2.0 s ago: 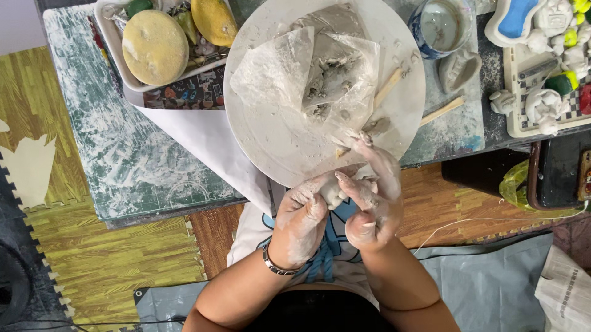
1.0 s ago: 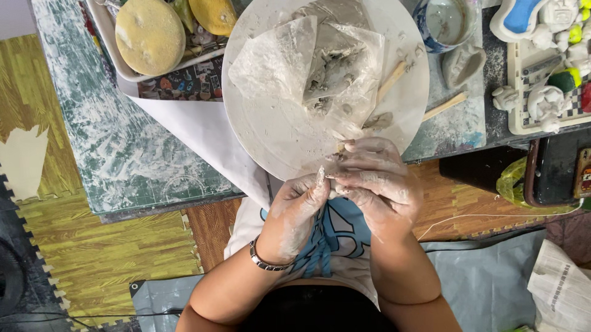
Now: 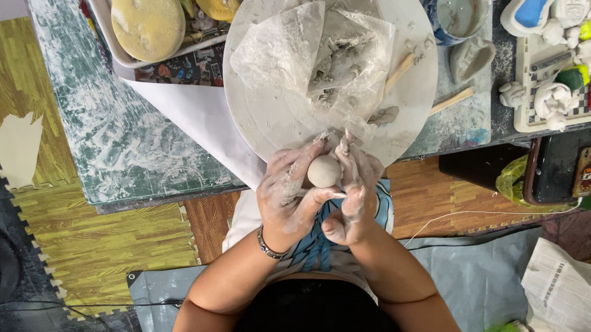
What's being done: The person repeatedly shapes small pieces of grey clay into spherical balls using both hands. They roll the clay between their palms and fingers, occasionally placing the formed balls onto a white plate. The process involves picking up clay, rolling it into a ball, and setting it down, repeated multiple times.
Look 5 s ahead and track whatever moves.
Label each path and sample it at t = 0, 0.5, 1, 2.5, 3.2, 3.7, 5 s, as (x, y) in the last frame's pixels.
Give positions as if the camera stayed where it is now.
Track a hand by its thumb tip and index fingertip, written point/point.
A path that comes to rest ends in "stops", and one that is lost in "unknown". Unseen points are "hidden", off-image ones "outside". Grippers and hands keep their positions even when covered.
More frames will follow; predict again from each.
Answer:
small grey clay piece: (384, 115) (384, 115) (384, 115) (373, 130) (391, 147) (376, 160) (367, 167)
left hand: (336, 192)/(317, 146) (317, 188)/(317, 136) (309, 175)/(312, 143) (300, 184)/(292, 143) (379, 177)/(388, 130) (358, 178)/(357, 163) (372, 178)/(368, 155)
right hand: (330, 227)/(359, 170) (347, 217)/(360, 153) (357, 205)/(366, 140) (373, 146)/(382, 125) (396, 154)/(405, 139) (392, 160)/(391, 147) (382, 151)/(373, 160)

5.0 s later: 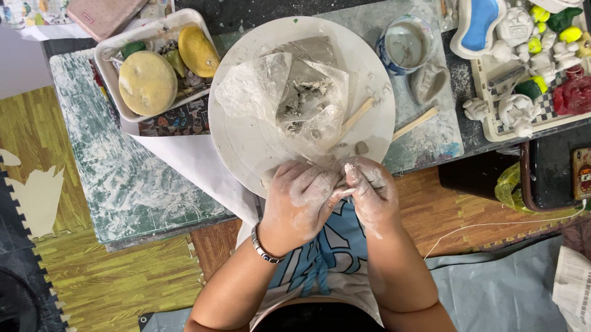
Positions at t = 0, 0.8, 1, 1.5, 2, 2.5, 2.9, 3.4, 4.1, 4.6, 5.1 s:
small grey clay piece: (342, 187) (380, 171) (389, 167) (379, 170) hidden hidden hidden hidden (334, 210) (315, 216) (295, 222)
left hand: (343, 195)/(336, 175) (341, 181)/(334, 166) (346, 177)/(346, 149) (354, 174)/(347, 148) (346, 221)/(351, 214) (322, 220)/(334, 217) (323, 215)/(327, 213) (320, 233)/(319, 234) (321, 215)/(325, 213) (259, 198)/(288, 180) (227, 203)/(270, 144)
right hand: (355, 172)/(350, 181) (380, 157)/(375, 172) (417, 156)/(401, 157) (389, 172)/(400, 165) (346, 230)/(339, 202) (325, 233)/(325, 210) (328, 222)/(319, 206) (340, 243)/(327, 232) (342, 217)/(353, 207) (333, 225)/(325, 213) (299, 248)/(288, 204)

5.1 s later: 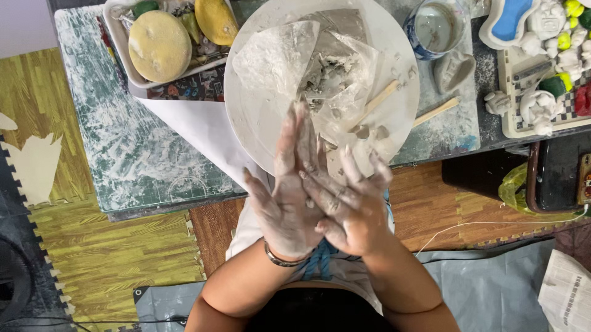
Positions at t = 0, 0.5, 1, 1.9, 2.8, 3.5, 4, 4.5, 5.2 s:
small grey clay piece: (310, 203) (321, 204) (333, 205) hidden hidden hidden hidden hidden hidden
left hand: (243, 179)/(290, 118) (269, 169)/(322, 117) (299, 177)/(349, 136) (354, 210)/(355, 183) (299, 189)/(299, 188) (317, 201)/(318, 202) (316, 185)/(320, 203) (341, 212)/(332, 204) (293, 210)/(326, 181)
right hand: (313, 230)/(303, 184) (318, 213)/(322, 188) (317, 212)/(344, 192) (356, 185)/(357, 199) (382, 149)/(381, 148) (375, 124)/(386, 112) (392, 132)/(396, 122) (346, 234)/(349, 194) (334, 219)/(339, 203)

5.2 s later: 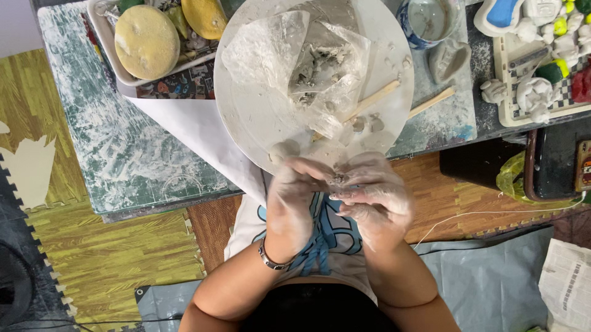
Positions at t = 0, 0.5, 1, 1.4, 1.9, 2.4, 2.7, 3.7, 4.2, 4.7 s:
large grey clay ball: (281, 152) hidden hidden hidden hidden hidden hidden hidden (281, 158) (264, 160)
left hand: (286, 205)/(320, 175) (218, 182)/(268, 139) (203, 187)/(253, 114) (206, 183)/(251, 116) (208, 172)/(252, 106) (210, 178)/(250, 108) (236, 187)/(281, 113) (301, 180)/(281, 138) (293, 168)/(278, 140) (260, 179)/(270, 142)
right hand: (328, 213)/(333, 197) (312, 236)/(296, 193) (315, 241)/(297, 195) (309, 256)/(289, 207) (318, 257)/(290, 204) (318, 264)/(289, 207) (315, 219)/(306, 196) unknown

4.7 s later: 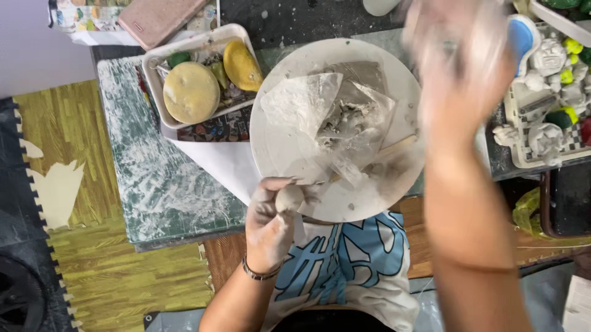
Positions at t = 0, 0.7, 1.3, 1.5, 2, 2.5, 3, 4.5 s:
large grey clay ball: (289, 198) (323, 211) (327, 215) (328, 213) (333, 207) (336, 215) (339, 215) (346, 210)
left hand: (288, 217)/(295, 181) (305, 217)/(330, 191) (311, 224)/(338, 196) (313, 224)/(336, 195) (320, 219)/(340, 194) (321, 222)/(340, 197) (319, 219)/(344, 212) (331, 219)/(348, 186)

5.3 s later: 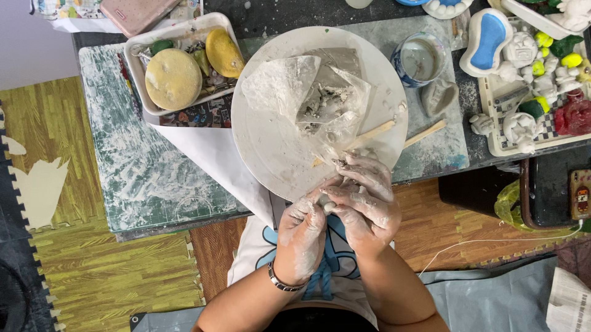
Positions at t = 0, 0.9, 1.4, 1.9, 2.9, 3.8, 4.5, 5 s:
large grey clay ball: (325, 202) (320, 197) (326, 204) (330, 205) (291, 171) stops
left hand: (314, 210)/(335, 184) (306, 214)/(328, 179) (319, 219)/(336, 185) (319, 204)/(340, 194) (306, 211)/(292, 156) (301, 186)/(290, 153) (294, 182)/(277, 146) (293, 192)/(288, 168)
right hand: (334, 208)/(335, 191) (346, 215)/(347, 179) (341, 205)/(334, 189) (336, 208)/(336, 194) (386, 175)/(395, 158) (372, 182)/(374, 172) (352, 187)/(360, 179) (329, 197)/(335, 188)

